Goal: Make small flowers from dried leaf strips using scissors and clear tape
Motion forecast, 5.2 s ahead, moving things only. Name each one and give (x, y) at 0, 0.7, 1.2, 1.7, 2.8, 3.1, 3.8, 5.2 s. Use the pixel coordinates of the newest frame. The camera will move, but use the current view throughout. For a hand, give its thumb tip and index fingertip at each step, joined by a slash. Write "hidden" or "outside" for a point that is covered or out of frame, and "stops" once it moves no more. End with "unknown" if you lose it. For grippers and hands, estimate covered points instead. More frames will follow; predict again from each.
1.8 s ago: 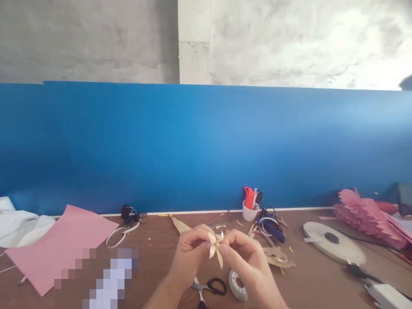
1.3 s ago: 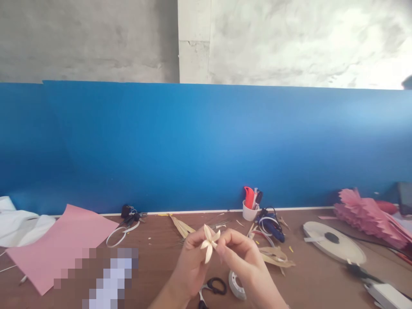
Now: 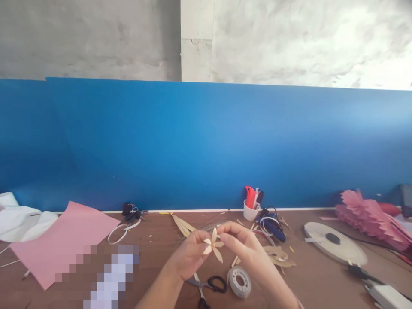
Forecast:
small dried-leaf flower: (213, 245) (217, 275) (217, 289) (214, 269) (209, 242) (211, 242) (211, 232) (215, 245)
left hand: (212, 247)/(211, 247) (215, 276)/(215, 271) (213, 289)/(217, 279) unknown
right hand: (219, 233)/(218, 238) (218, 265)/(213, 262) (223, 282)/(219, 290) (216, 243)/(217, 255) (215, 253)/(209, 239) (209, 247)/(209, 243) (217, 234)/(212, 230) (221, 234)/(215, 231)

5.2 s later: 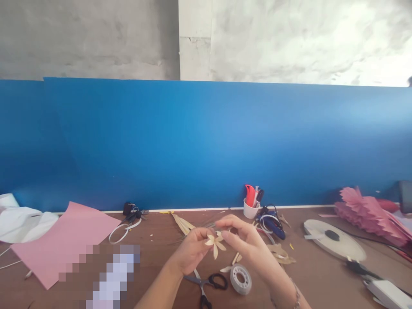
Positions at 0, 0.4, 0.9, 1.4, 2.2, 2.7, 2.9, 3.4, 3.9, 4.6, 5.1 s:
small dried-leaf flower: (216, 243) (218, 258) (217, 254) (219, 260) (221, 256) (222, 263) (221, 263) (219, 262) (203, 216) (217, 225) (216, 225)
left hand: (214, 241)/(214, 243) (218, 256)/(218, 256) (217, 254)/(216, 255) (218, 263)/(217, 259) (221, 254)/(219, 258) (221, 262)/(220, 264) (220, 265)/(220, 265) (220, 263)/(219, 261) (202, 218)/(204, 221) (216, 227)/(217, 233) (218, 230)/(214, 231)
right hand: (221, 232)/(215, 229) (224, 253)/(217, 259) (223, 249)/(219, 255) (227, 258)/(219, 262) (229, 254)/(221, 258) (224, 260)/(220, 267) (226, 259)/(220, 265) (221, 251)/(221, 257) (221, 232)/(220, 236) (225, 229)/(220, 231) (226, 229)/(222, 233)

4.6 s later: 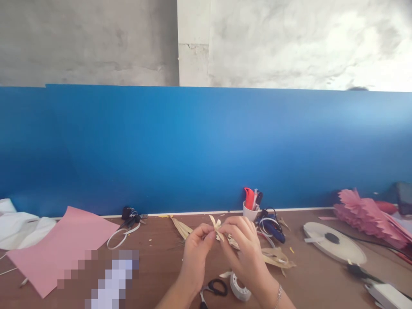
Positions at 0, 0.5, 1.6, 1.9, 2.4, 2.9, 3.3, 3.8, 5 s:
small dried-leaf flower: (216, 228) (215, 228) (212, 229) (215, 232) (221, 260) (221, 254) (210, 237) (212, 238) (217, 249)
left hand: (215, 231)/(217, 237) (217, 234)/(213, 235) (211, 232)/(210, 238) (214, 233)/(212, 244) (223, 253)/(223, 257) (221, 245)/(218, 253) (212, 240)/(209, 236) (214, 237)/(212, 243) (220, 247)/(216, 255)
right hand: (225, 233)/(220, 235) (225, 233)/(221, 236) (221, 235)/(226, 232) (229, 241)/(218, 235) (223, 248)/(218, 261) (224, 240)/(219, 249) (230, 230)/(223, 222) (219, 235)/(214, 240) (219, 242)/(224, 253)

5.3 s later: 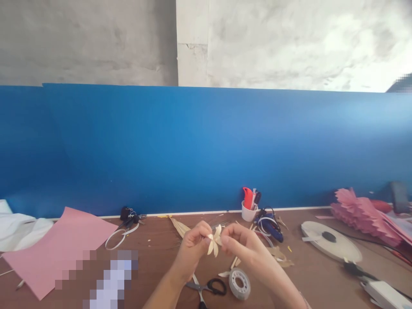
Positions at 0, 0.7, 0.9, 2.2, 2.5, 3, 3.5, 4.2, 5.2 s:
small dried-leaf flower: (214, 240) (214, 241) (214, 240) (216, 259) (218, 269) (222, 271) (222, 264) (220, 259) (219, 275)
left hand: (212, 238)/(210, 247) (213, 241)/(211, 247) (212, 242)/(210, 247) (215, 256)/(213, 260) (218, 265)/(216, 264) (220, 263)/(218, 264) (221, 256)/(218, 260) (220, 253)/(216, 260) (221, 267)/(219, 269)
right hand: (220, 235)/(222, 241) (213, 247)/(224, 255) (212, 248)/(224, 257) (218, 250)/(220, 255) (219, 258)/(221, 268) (222, 256)/(228, 269) (222, 249)/(232, 265) (219, 240)/(226, 254) (208, 256)/(215, 268)

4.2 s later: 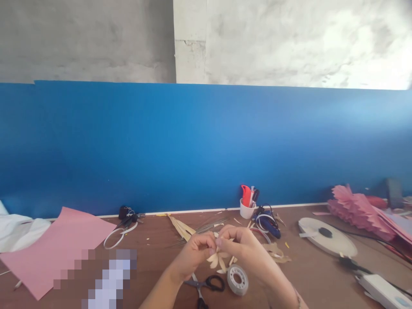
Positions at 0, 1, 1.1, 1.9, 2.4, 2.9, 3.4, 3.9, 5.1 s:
small dried-leaf flower: (218, 257) (217, 272) (218, 275) (206, 246) (204, 243) (209, 235) (188, 255) (196, 262) (204, 278)
small roll of clear tape: (238, 279) (238, 279) (238, 279) (238, 279) (238, 279) (243, 284) (248, 289) (250, 308) (250, 308)
left hand: (218, 251)/(214, 257) (219, 265)/(217, 267) (219, 265)/(216, 266) (205, 245)/(203, 249) (205, 245)/(202, 246) (208, 241)/(206, 237) (189, 261)/(189, 261) (194, 269)/(192, 270) (205, 281)/(203, 285)
right hand: (217, 238)/(224, 251) (206, 253)/(213, 266) (207, 253)/(211, 266) (218, 232)/(211, 236) (218, 244)/(209, 233) unknown

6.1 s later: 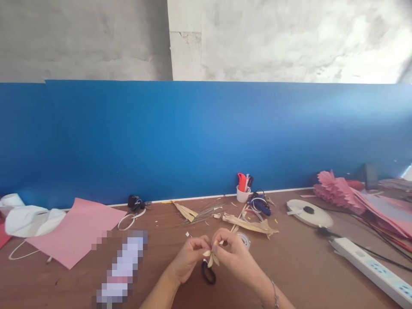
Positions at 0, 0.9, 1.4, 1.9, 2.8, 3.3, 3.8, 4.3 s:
small dried-leaf flower: (212, 255) (219, 242) (218, 239) hidden hidden (216, 236) (203, 227) (201, 218)
left hand: (211, 252)/(211, 258) (213, 240)/(217, 248) (213, 237)/(217, 245) (217, 241)/(221, 245) (215, 237)/(218, 245) (212, 232)/(215, 238) (200, 228)/(200, 225) (200, 222)/(200, 223)
right hand: (214, 248)/(217, 253) (227, 243)/(222, 243) (226, 236)/(222, 243) (227, 237)/(223, 246) (228, 236)/(223, 246) (226, 232)/(219, 232) (220, 218)/(218, 221) (198, 229)/(212, 246)

